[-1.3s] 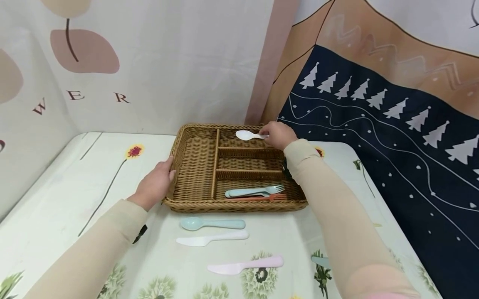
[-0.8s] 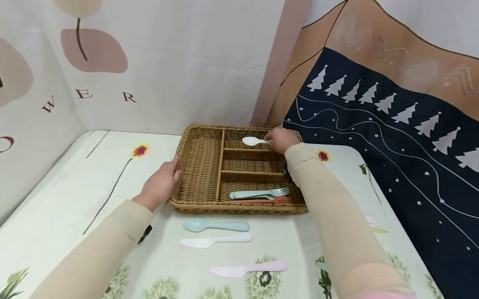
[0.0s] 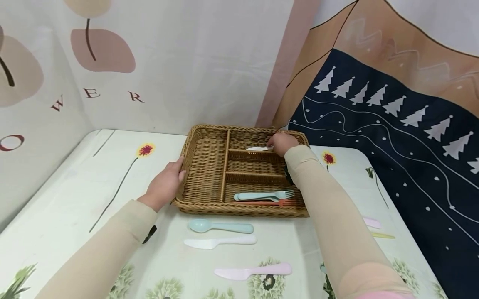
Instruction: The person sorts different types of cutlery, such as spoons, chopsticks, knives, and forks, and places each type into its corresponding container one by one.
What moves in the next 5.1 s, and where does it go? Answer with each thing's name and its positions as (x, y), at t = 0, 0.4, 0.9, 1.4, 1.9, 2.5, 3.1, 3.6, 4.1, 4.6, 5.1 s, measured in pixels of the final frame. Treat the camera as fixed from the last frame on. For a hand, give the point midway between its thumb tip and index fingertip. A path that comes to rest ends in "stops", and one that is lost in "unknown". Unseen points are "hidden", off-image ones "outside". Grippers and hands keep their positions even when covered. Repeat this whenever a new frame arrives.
right hand: (265, 146) (263, 147) (261, 143) (265, 138) (263, 148) (257, 167) (248, 190) (239, 209) (229, 221) (227, 226) (223, 229)

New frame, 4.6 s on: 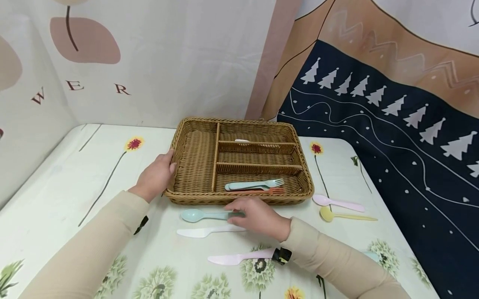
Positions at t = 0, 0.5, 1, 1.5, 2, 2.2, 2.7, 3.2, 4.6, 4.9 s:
mint green plastic spoon: (212, 216) (212, 216) (212, 215) (212, 214) (212, 217) (213, 218) (213, 213) (221, 191) (243, 136) (246, 134)
right hand: (219, 216) (215, 219) (215, 219) (216, 219) (216, 219) (217, 221) (221, 212) (227, 192) (247, 140) (250, 139)

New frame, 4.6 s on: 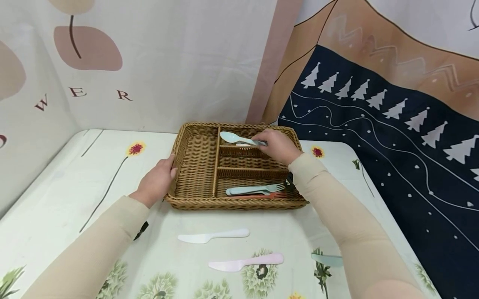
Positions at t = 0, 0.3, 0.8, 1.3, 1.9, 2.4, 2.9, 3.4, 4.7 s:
right hand: (248, 144) (251, 143) (256, 139) (256, 141) (254, 143) (254, 142) (254, 139) (259, 135) (306, 163)

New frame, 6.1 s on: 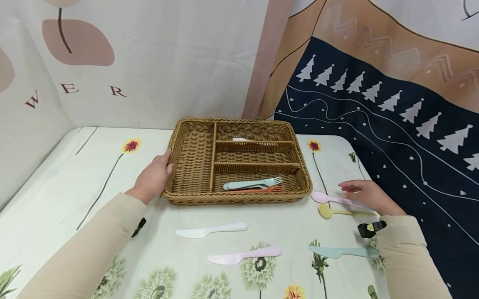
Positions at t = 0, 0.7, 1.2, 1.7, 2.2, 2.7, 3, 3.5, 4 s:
pink plastic spoon: (336, 199) (335, 199) (337, 198) (336, 193) (343, 181) (340, 170) (333, 163) (313, 153) (298, 143)
right hand: (335, 191) (337, 203) (336, 203) (336, 201) (344, 187) (340, 178) (333, 171) (317, 160) (302, 150)

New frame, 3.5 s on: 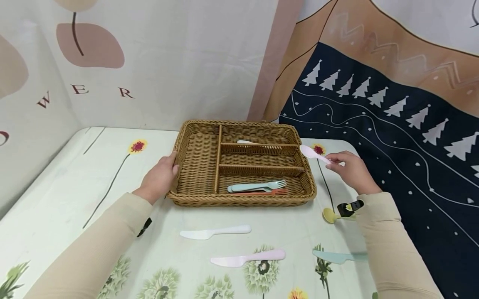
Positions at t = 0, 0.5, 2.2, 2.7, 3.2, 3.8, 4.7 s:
pink plastic spoon: (320, 158) (305, 148) (268, 133) (263, 134) (256, 138) (254, 140) (256, 143)
right hand: (321, 163) (307, 154) (271, 136) (266, 137) (259, 139) (258, 140) (260, 137)

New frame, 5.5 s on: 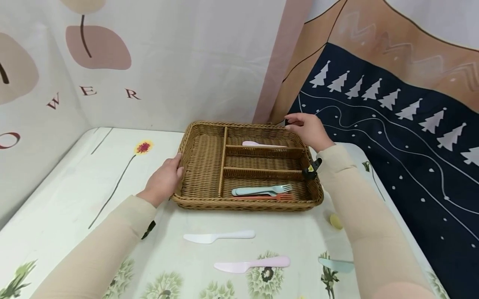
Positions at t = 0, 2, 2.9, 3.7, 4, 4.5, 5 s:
yellow long-handled spoon: (337, 221) (337, 221) (337, 221) (337, 221) (359, 225) stops
right hand: (280, 122) (339, 177) (353, 205) (359, 221) (361, 223) (361, 226) (360, 227)

